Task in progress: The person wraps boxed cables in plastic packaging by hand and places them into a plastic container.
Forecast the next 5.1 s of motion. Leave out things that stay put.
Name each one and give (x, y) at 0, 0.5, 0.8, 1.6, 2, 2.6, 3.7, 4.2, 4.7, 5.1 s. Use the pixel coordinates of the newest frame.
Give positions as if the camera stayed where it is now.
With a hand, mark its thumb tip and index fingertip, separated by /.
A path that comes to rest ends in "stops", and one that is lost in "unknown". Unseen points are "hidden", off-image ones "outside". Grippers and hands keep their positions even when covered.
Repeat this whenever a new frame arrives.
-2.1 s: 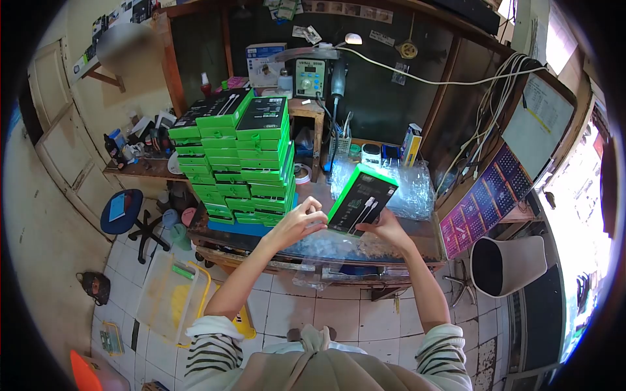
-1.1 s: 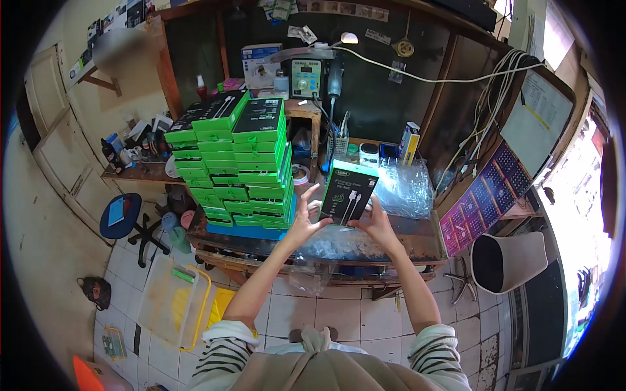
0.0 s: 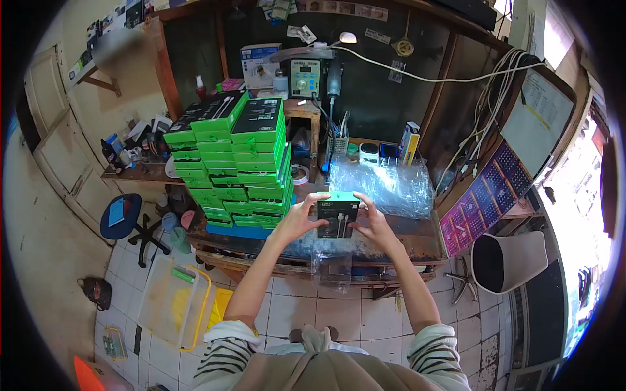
black and green cable box: (337, 215) (337, 226) (338, 226) (340, 220) (343, 210) (343, 222) (335, 226) (342, 227) stops
clear plastic bag: (333, 252) (335, 252) (334, 252) (337, 244) (340, 230) (342, 224) (339, 201) (343, 205) (344, 207) (345, 222)
left hand: (328, 223)/(325, 193) (328, 220)/(325, 214) (330, 219)/(326, 214) (329, 198)/(328, 197) (333, 176)/(331, 173) (340, 188)/(338, 188) (329, 180)/(327, 182) (337, 212)/(333, 201) (331, 198)/(328, 203) (329, 205)/(320, 202)
right hand: (351, 228)/(358, 191) (351, 223)/(352, 214) (355, 219)/(359, 213) (360, 203)/(360, 205) (364, 184)/(369, 183) (356, 197)/(358, 189) (356, 192)/(350, 198) (359, 197)/(356, 199) (360, 200)/(363, 209) (359, 208)/(359, 215)

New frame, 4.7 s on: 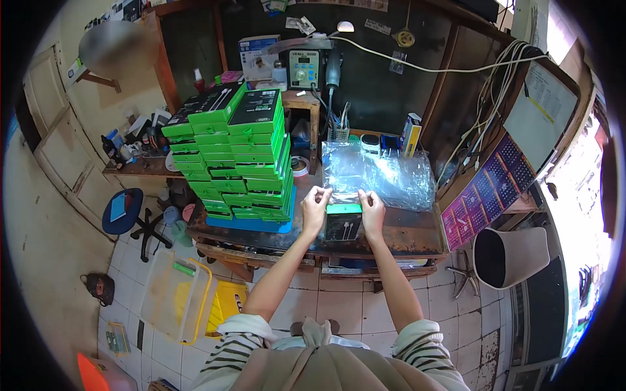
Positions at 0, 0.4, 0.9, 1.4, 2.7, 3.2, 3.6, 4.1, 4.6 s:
black and green cable box: (343, 222) (345, 223) (343, 220) (340, 223) (162, 277) (182, 273) stops
clear plastic bag: (343, 198) (344, 214) (343, 220) (340, 223) (162, 277) (182, 273) stops
left hand: (331, 189)/(327, 194) (328, 197)/(319, 194) (342, 220)/(339, 197) (335, 234)/(323, 225) (161, 285)/(158, 279) (186, 282)/(184, 279) (187, 280)/(184, 277) (185, 277)/(181, 274) (188, 298)/(194, 296)
right hand: (359, 192)/(363, 201) (359, 200)/(359, 207) (349, 211)/(353, 194) (345, 230)/(350, 224) (171, 286)/(169, 272) (189, 280)/(186, 273) (190, 277)/(186, 271) (188, 277)/(186, 272) (245, 319)/(246, 319)

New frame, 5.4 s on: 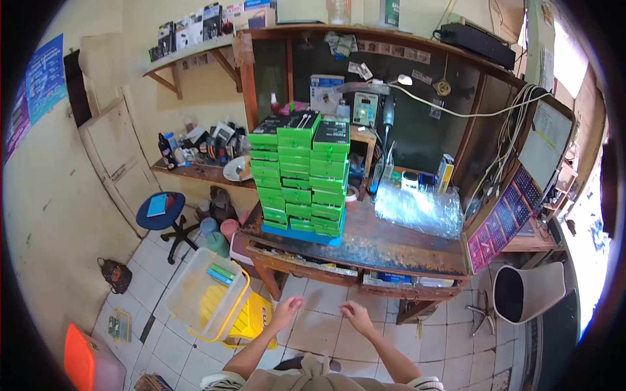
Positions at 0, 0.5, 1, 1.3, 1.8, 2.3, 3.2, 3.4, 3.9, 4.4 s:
black and green cable box: (332, 134) (332, 134) (362, 128) (391, 203) (388, 243) stops
left hand: (299, 303)/(301, 301) (320, 159)/(311, 143) (344, 157)/(337, 138) (382, 218)/(375, 196) (382, 254)/(378, 238) (413, 228)/(413, 212) (406, 202)/(408, 196) (392, 194)/(391, 191) (402, 184)/(398, 183) (412, 179)/(409, 171)
right hand: (345, 310)/(341, 307) (355, 142)/(357, 143) (368, 145)/(377, 134) (400, 219)/(408, 208) (392, 259)/(399, 249) (420, 225)/(428, 218) (447, 192)/(447, 194) (446, 198)/(445, 200) (413, 188)/(416, 176) (424, 175)/(425, 173)

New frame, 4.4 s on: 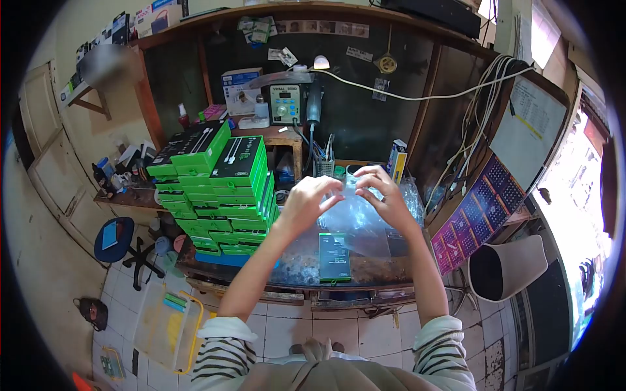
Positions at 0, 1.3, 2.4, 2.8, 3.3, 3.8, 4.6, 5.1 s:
black and green cable box: (335, 257) (331, 254) (366, 194) (364, 212) (359, 222) (354, 214) (333, 251) (331, 261)
clear plastic bag: (354, 217) (302, 263) (308, 258) (307, 258) (315, 259) (328, 263) (330, 255) (335, 244)
left hand: (342, 200)/(336, 189) (294, 213)/(293, 218) (319, 230)/(319, 224) (324, 229)/(321, 223) (340, 237)/(339, 224) (345, 222)/(331, 195) (332, 220)/(325, 205) (328, 203)/(332, 202)
right hand: (357, 193)/(360, 190) (319, 269)/(343, 243) (386, 200)/(391, 179) (386, 216)/(387, 196) (374, 226)/(368, 211) (368, 206)/(371, 189) (346, 236)/(350, 225) (355, 207)/(362, 205)

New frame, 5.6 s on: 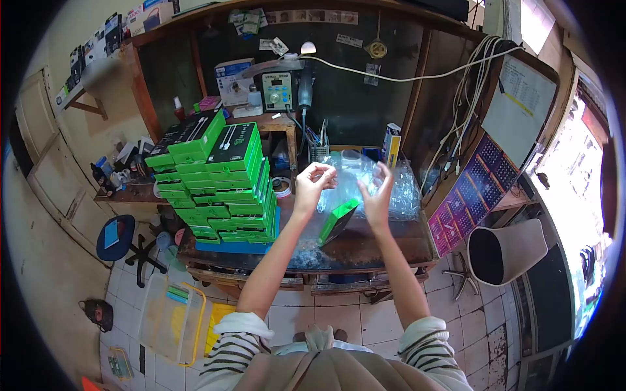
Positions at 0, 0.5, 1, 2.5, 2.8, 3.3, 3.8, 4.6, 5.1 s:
black and green cable box: (338, 222) (343, 221) (345, 232) (344, 218) (342, 223) (305, 268) (170, 314) (175, 305) (177, 302)
clear plastic bag: (341, 200) (344, 205) (344, 208) (344, 218) (342, 223) (306, 266) (170, 312) (175, 305) (177, 302)
left hand: (332, 171)/(332, 170) (335, 179)/(333, 176) (328, 195)/(331, 196) (341, 217)/(337, 196) (341, 233)/(333, 220) (295, 290)/(293, 276) (173, 326)/(165, 315) (180, 310)/(176, 309) (183, 308)/(177, 306)
right hand: (357, 181)/(377, 165) (349, 202)/(349, 204) (362, 195)/(356, 199) (347, 216)/(353, 201) (349, 231)/(354, 223) (317, 263)/(319, 263) (171, 309)/(178, 305) (175, 309)/(177, 300) (180, 303)/(177, 297)

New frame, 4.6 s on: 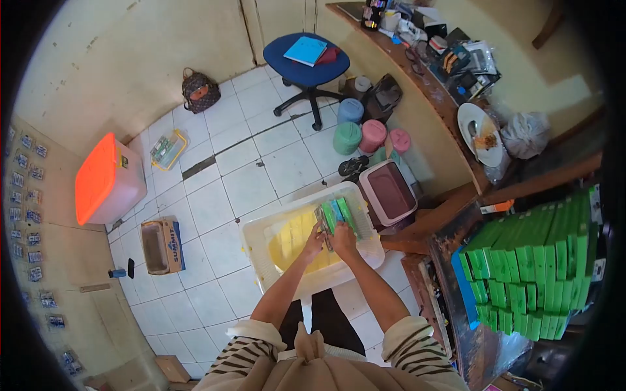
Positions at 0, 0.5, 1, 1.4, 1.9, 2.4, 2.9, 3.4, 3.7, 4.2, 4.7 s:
black and green cable box: (571, 308) (571, 308) (571, 308) (571, 308) (571, 308) (571, 308) (571, 308) hidden (501, 355) (480, 354) (478, 353)
left hand: (326, 233)/(320, 221) (330, 231)/(322, 216) (327, 227)/(323, 213) (329, 275)/(335, 270) (313, 326)/(315, 325) (396, 349)/(395, 345) (555, 333)/(566, 313) unknown
right hand: (326, 234)/(338, 225) (337, 230)/(342, 223) (338, 236)/(344, 226) (384, 310)/(384, 306) (335, 384)/(332, 384) (418, 380)/(420, 375) unknown

